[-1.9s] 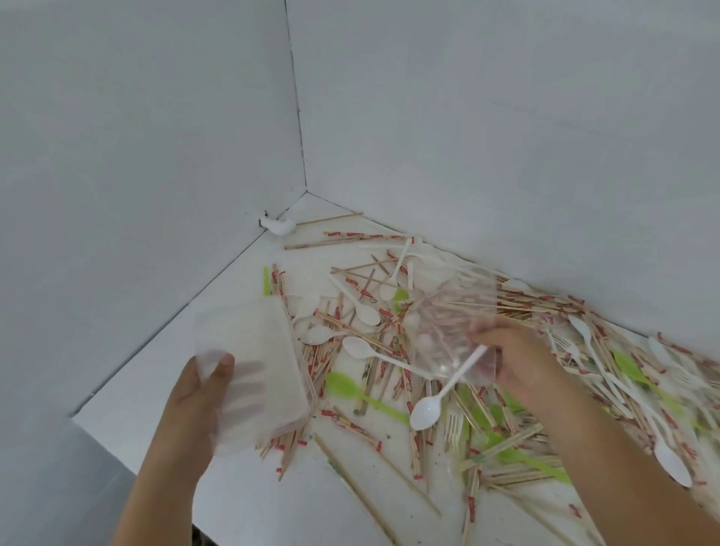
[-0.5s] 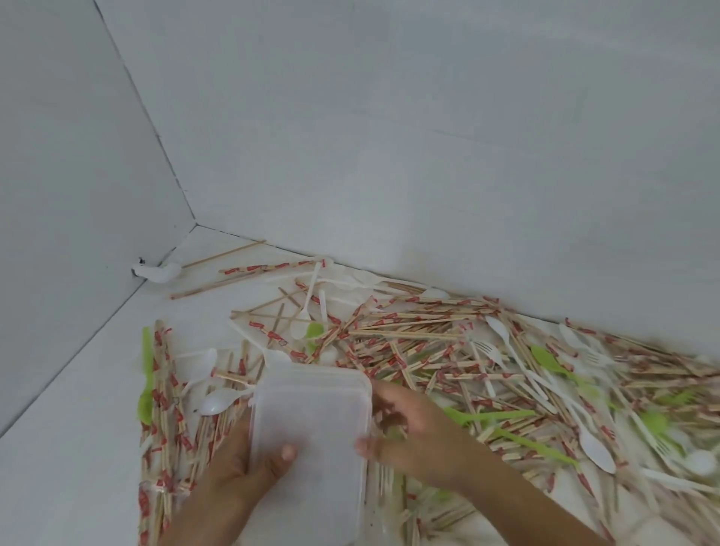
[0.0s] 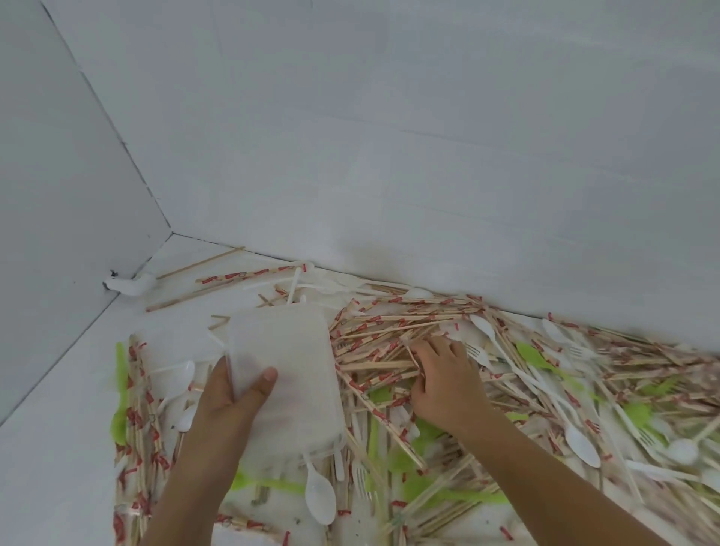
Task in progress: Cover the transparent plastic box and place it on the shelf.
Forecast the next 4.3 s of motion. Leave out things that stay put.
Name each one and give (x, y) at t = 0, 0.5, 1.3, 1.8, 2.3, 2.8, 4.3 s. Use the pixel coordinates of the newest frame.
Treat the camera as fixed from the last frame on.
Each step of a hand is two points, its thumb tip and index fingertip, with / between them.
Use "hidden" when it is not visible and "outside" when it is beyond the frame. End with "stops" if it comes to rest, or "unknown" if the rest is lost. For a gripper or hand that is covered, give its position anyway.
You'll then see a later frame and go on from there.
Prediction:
translucent plastic box stack: (286, 383) (343, 373) outside outside (663, 403) outside outside
left hand: (276, 373)/(264, 349) (334, 363)/(326, 333) outside outside (665, 381)/(635, 353) outside outside
right hand: (418, 381)/(409, 347) (520, 481)/(528, 415) outside outside outside outside outside

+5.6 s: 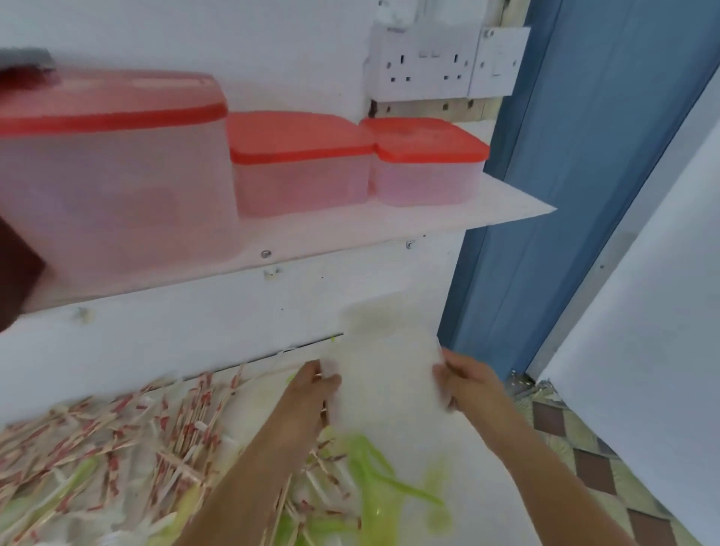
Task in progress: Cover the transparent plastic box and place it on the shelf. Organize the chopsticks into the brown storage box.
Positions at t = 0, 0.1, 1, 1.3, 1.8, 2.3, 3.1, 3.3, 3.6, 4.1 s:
translucent plastic box stack: (385, 377) (391, 340) (376, 313) (377, 316) (378, 318) (379, 318) (384, 322) stops
brown storage box: (13, 270) (13, 270) (13, 270) (13, 270) (13, 270) (13, 270) (13, 270) (13, 270) (13, 270) outside
grey storage box lid: (22, 61) (22, 61) (22, 61) (22, 61) (22, 61) (22, 61) (22, 61) (22, 61) (22, 61) (13, 104)
left hand: (341, 385)/(339, 379) (351, 353)/(351, 350) (349, 319)/(345, 322) (347, 325)/(344, 325) (345, 329)/(343, 332) (349, 318)/(335, 306) (342, 302)/(320, 305) (322, 365)/(316, 350) unknown
right hand: (438, 368)/(423, 359) (438, 329)/(435, 312) (419, 306)/(418, 300) (418, 312)/(416, 303) (417, 307)/(416, 299) (417, 309)/(413, 289) (402, 303)/(408, 282) (373, 344)/(368, 321) (236, 350)/(238, 379) outside

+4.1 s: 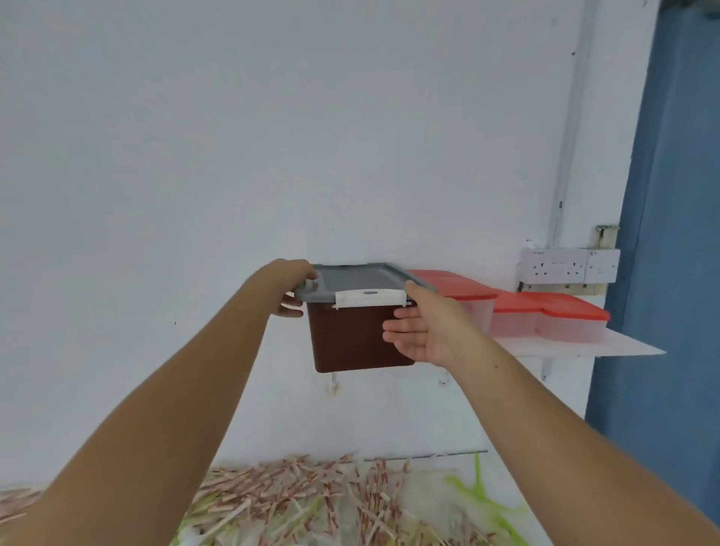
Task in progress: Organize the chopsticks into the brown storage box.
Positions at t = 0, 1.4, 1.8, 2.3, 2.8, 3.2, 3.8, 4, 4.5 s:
brown storage box: (360, 329) outside outside outside stops
grey storage box lid: (360, 280) outside outside outside outside outside outside stops
bundle of wrapped chopsticks: hidden hidden hidden hidden hidden hidden (378, 506) (378, 506) (374, 477)
bundle of wrapped chopsticks: hidden hidden hidden hidden hidden hidden outside outside (427, 532)
left hand: (316, 280)/(312, 283) outside outside outside outside outside outside (370, 527)/(368, 519) (384, 500)/(364, 468)
right hand: (400, 286)/(392, 320) outside outside outside outside outside outside (430, 544)/outside (424, 522)/(425, 537)

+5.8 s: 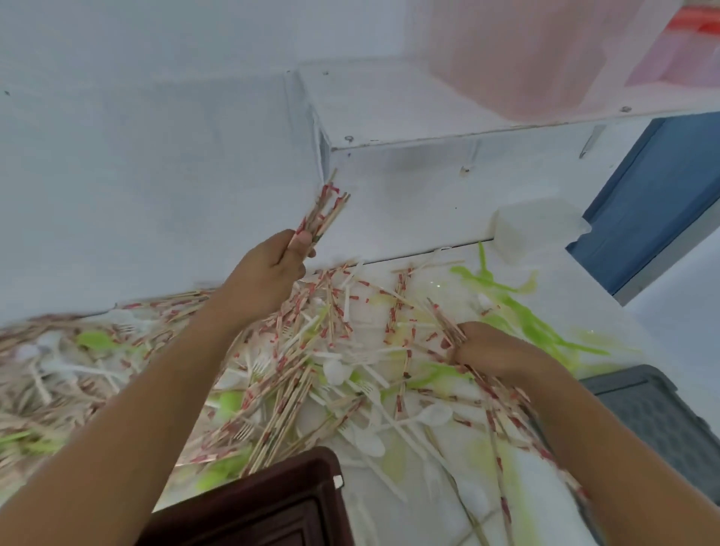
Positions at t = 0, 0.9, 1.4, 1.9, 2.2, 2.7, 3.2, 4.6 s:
bundle of wrapped chopsticks: (313, 229) (264, 540) outside outside outside outside outside outside
bundle of wrapped chopsticks: (484, 377) (242, 353) (127, 481) outside outside outside outside outside
left hand: (305, 229)/(311, 255) outside/(272, 532) outside/(267, 540) outside/(131, 528) outside outside outside/(228, 539) outside
right hand: (453, 356)/(456, 357) (183, 348)/(125, 341) (66, 492)/(36, 459) outside outside outside outside/(262, 528) outside

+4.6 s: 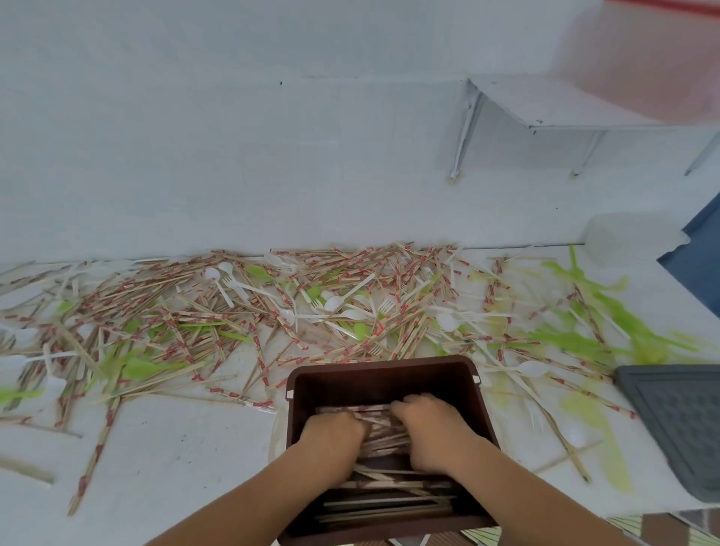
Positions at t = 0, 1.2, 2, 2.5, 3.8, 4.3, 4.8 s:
bundle of wrapped chopsticks: (380, 439) (380, 403) (380, 403) (380, 403) hidden hidden hidden
handful of wrapped chopsticks: hidden (399, 313) (402, 364) (423, 320) (406, 273) (408, 233) (391, 265)
handful of wrapped chopsticks: hidden hidden hidden hidden (334, 266) (346, 245) (339, 257)
left hand: (346, 444)/(359, 427) (343, 316)/(342, 322) (348, 368)/(338, 363) (340, 295)/(327, 307) (329, 275)/(334, 283) (354, 258)/(345, 245) (347, 259)/(345, 256)
right hand: (414, 449)/(397, 422) (435, 308)/(411, 305) (426, 367)/(423, 362) (451, 318)/(455, 322) (419, 275)/(427, 278) (425, 251)/(420, 248) (412, 275)/(407, 273)

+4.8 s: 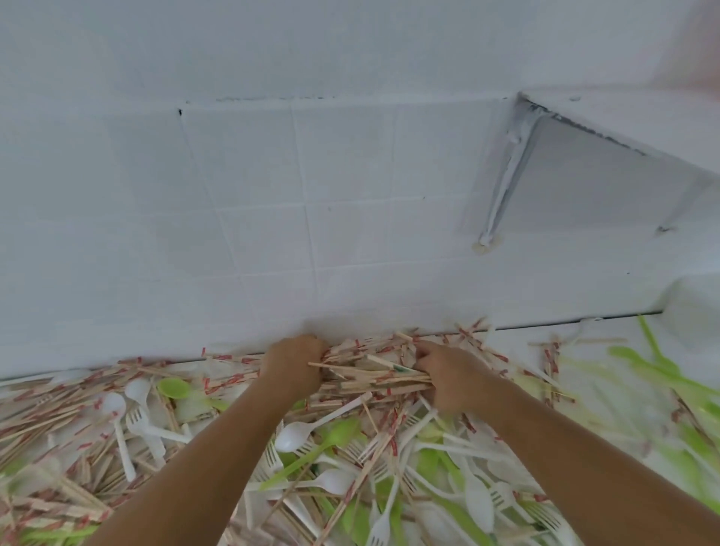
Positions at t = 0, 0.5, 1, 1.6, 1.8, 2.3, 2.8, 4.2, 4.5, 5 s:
handful of wrapped chopsticks: (394, 374) (422, 335) (438, 286) (421, 333) (405, 349) (425, 308) (470, 284) (462, 336) (497, 336) (443, 359)
handful of wrapped chopsticks: (315, 362) (303, 331) (288, 264) (296, 309) (310, 337) (298, 314) (284, 298) (369, 393) (344, 376) (298, 350)
left hand: (326, 366)/(324, 359) (277, 345)/(283, 337) (298, 304)/(269, 311) (328, 316)/(311, 357) (334, 349)/(332, 373) (328, 319)/(312, 363) (318, 310)/(315, 353) (373, 406)/(359, 386) (348, 382)/(341, 371) (293, 352)/(304, 346)
right hand: (428, 391)/(418, 385) (432, 356)/(424, 354) (453, 316)/(441, 313) (433, 348)/(422, 335) (419, 368)/(417, 360) (410, 322)/(422, 320) (429, 283)/(423, 319) (437, 340)/(442, 350) (485, 354)/(485, 365) (450, 391)/(452, 385)

